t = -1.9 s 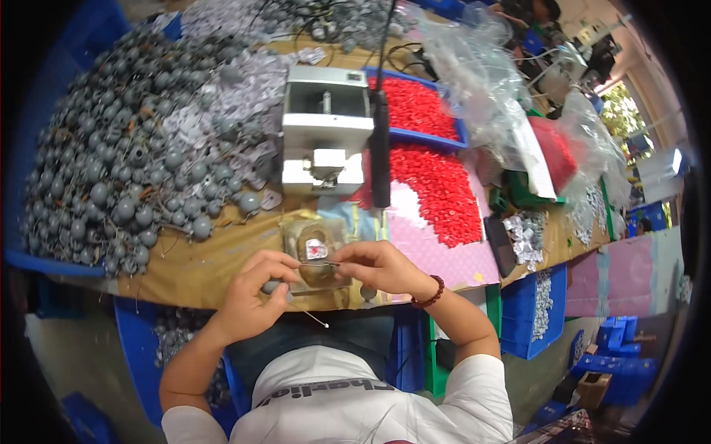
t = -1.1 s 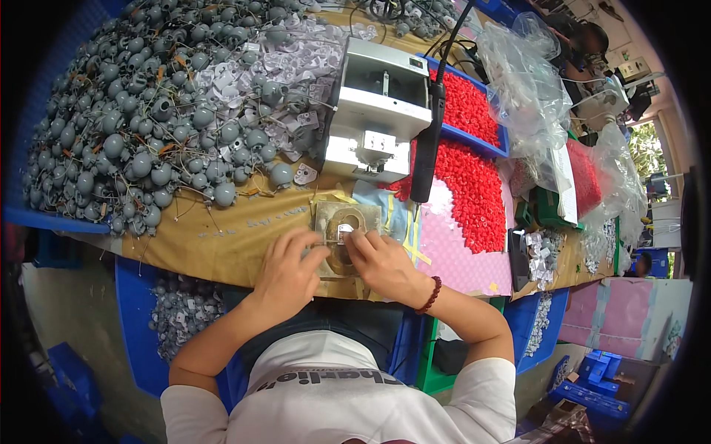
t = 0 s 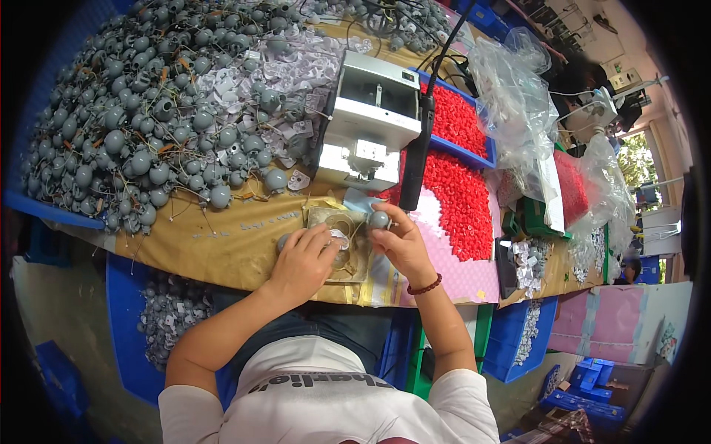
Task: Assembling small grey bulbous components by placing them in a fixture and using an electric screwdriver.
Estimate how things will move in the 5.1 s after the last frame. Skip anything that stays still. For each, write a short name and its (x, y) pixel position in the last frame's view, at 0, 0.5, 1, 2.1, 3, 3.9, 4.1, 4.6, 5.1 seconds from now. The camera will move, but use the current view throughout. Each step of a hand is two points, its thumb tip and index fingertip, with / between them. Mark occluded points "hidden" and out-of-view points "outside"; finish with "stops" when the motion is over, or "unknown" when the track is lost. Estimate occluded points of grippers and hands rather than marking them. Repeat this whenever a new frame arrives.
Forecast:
black electric screwdriver: (417, 153) (417, 153) (417, 153) (420, 142) (418, 225) (427, 166) (418, 160) stops
grey bulb component with wire: (378, 222) (344, 230) (344, 240) (343, 240) (342, 240) (344, 234) (344, 237) (347, 235) (312, 283)
left hand: (325, 263)/(337, 244) (326, 260)/(331, 246) (335, 248)/(339, 229) (337, 248)/(338, 229) (332, 246)/(335, 231) (335, 251)/(334, 231) (334, 251)/(336, 233) (335, 251)/(337, 233) (291, 296)/(307, 278)
right hand: (374, 231)/(371, 209) (341, 241)/(350, 225) (405, 172)/(423, 154) (364, 166)/(391, 126) (347, 235)/(370, 190) (419, 188)/(434, 169) (357, 220)/(357, 209) (350, 211)/(351, 214) (393, 204)/(379, 202)

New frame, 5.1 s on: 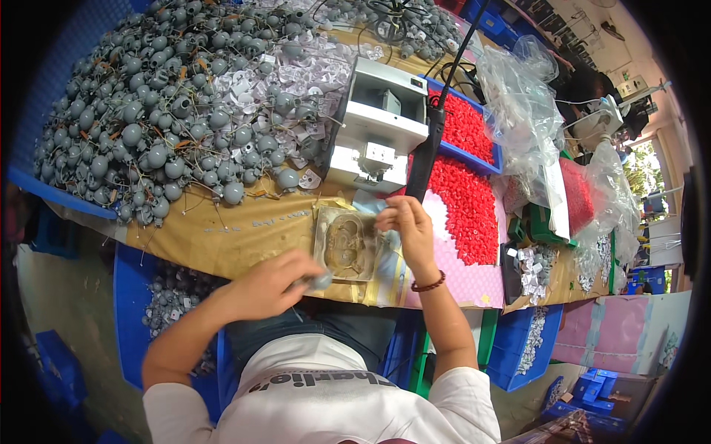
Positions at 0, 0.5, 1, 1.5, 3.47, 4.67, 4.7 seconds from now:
small white plastic bracket: (310, 180) (310, 180) (311, 211) (313, 244) (344, 237) stops
small red plastic insert: hidden hidden hidden (439, 199) (343, 240) stops
left hand: (297, 292)/(313, 275) (269, 224)/(272, 215) (306, 212)/(309, 204) (313, 255)/(312, 240) (256, 146)/(268, 152) (259, 172)/(266, 177) (258, 171)/(265, 175)
right hand: (399, 205)/(386, 204) (407, 229)/(402, 230) (421, 197)/(422, 193) (438, 200)/(439, 197) (366, 236)/(366, 228) stops

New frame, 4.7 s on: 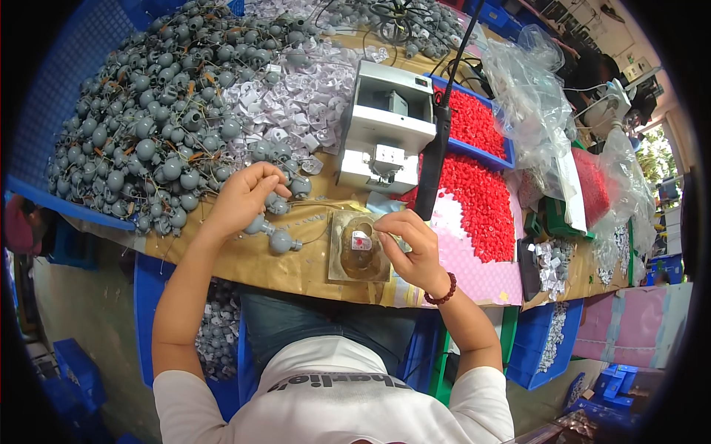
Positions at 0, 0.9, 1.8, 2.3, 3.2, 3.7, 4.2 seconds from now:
grey bulb component with wire: (258, 222) (337, 296) (346, 280) (369, 264) (408, 235) (367, 231) (368, 242)
left hand: (274, 178)/(281, 181) (344, 261)/(354, 260) (340, 281)/(343, 273) (346, 268)/(359, 242) (346, 266)/(359, 244) (348, 264)/(356, 248) (360, 251)/(365, 228)
right hand: (381, 236)/(378, 229) (378, 264)/(370, 251) (369, 264)/(367, 253) (380, 265)/(365, 246) (402, 243)/(399, 225) (362, 241)/(376, 231) (415, 193)/(433, 173)

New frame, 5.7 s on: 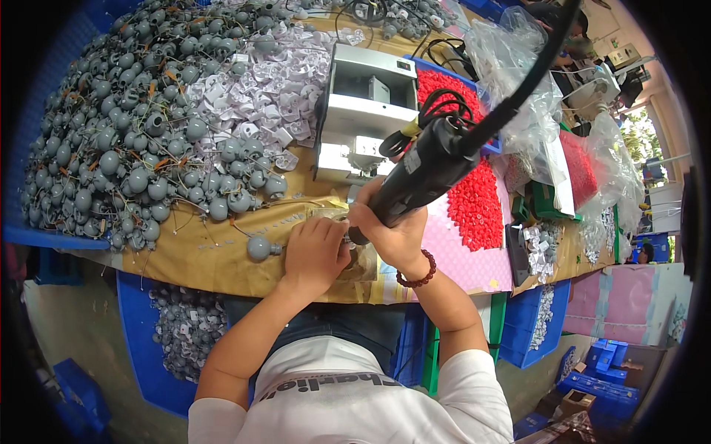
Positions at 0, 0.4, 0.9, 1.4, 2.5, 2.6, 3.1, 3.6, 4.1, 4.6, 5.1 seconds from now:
black electric screwdriver: (417, 178) (422, 225) (418, 205) (418, 150) stops
grey bulb component with wire: hidden (342, 239) (341, 239) (347, 237) (220, 310) hidden hidden hidden hidden hidden hidden
small white plastic bracket: hidden hidden hidden hidden hidden hidden hidden hidden (264, 162) (309, 201) (348, 234)
small red plastic insert: hidden hidden hidden hidden hidden hidden hidden hidden (460, 191) (385, 232) (353, 238)
left hand: (341, 248)/(344, 228) (340, 247)/(344, 229) (339, 246)/(340, 225) (340, 252)/(339, 232) (212, 320)/(216, 306) (199, 314)/(199, 302) (289, 261)/(290, 250) (289, 165)/(288, 156) (275, 168)/(275, 149) (345, 255)/(351, 227) (338, 247)/(340, 231)
right hand: (354, 208)/(360, 201) (345, 240)/(352, 222) (356, 221)/(359, 221) (395, 206)/(408, 185) (390, 221)/(382, 221) (396, 223)/(389, 223) (458, 201)/(457, 189) (451, 196)/(451, 192) (455, 195)/(458, 192) (389, 240)/(387, 233) (356, 246)/(360, 239)

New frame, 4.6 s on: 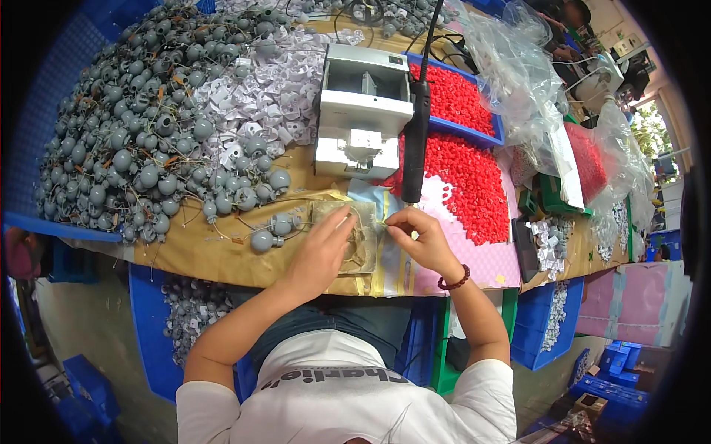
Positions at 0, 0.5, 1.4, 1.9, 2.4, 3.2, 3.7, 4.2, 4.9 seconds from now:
grey bulb component with wire: (282, 224) (282, 224) (211, 200) (180, 225) (303, 299) (318, 280) (323, 263) (385, 245) (355, 225)
small white plastic bracket: (309, 193) (348, 226) (340, 229) stops
small red plastic insert: (386, 224) (352, 229) hidden hidden (339, 234) hidden hidden hidden hidden
left hand: (345, 246)/(351, 218) (338, 239)/(340, 223) (223, 206)/(211, 183) (198, 251)/(169, 198) (288, 338)/(296, 301) (323, 285)/(326, 271) (314, 277)/(322, 263) (336, 256)/(342, 233) (333, 255)/(340, 236)
right hand: (389, 232)/(388, 225) (356, 237)/(358, 230) (353, 250)/(341, 239) (346, 243)/(345, 235) (347, 255)/(349, 228) (354, 246)/(343, 231) (358, 254)/(346, 234) (399, 246)/(395, 223) (358, 234)/(356, 209)

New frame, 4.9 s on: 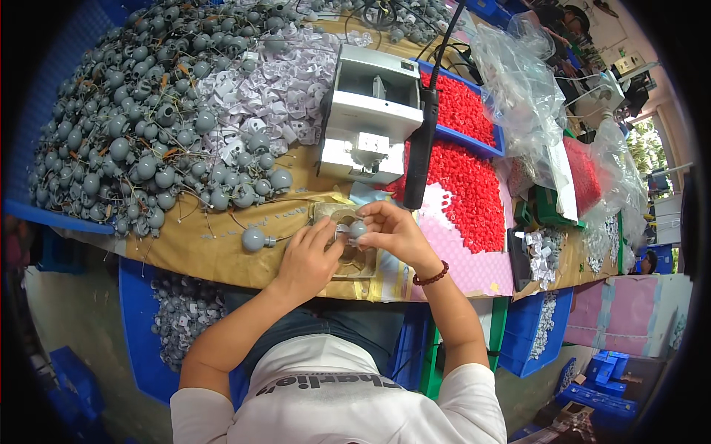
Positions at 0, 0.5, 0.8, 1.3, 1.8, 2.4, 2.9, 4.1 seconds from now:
black electric screwdriver: (421, 150) (421, 150) (421, 150) (421, 150) (456, 137) (403, 81) (412, 164) (450, 159)
left hand: (332, 258)/(340, 239) (328, 254)/(336, 243) (329, 254)/(335, 243) (338, 247)/(339, 227) (342, 243)/(339, 229) (342, 244)/(340, 228) (343, 243)/(340, 228) (344, 240)/(343, 216)
right hand: (359, 238)/(358, 213) (348, 236)/(356, 215) (348, 239)/(358, 219) (355, 236)/(353, 220) (424, 154)/(462, 133) (363, 94)/(388, 75) (358, 190)/(367, 178) (421, 159)/(427, 156)

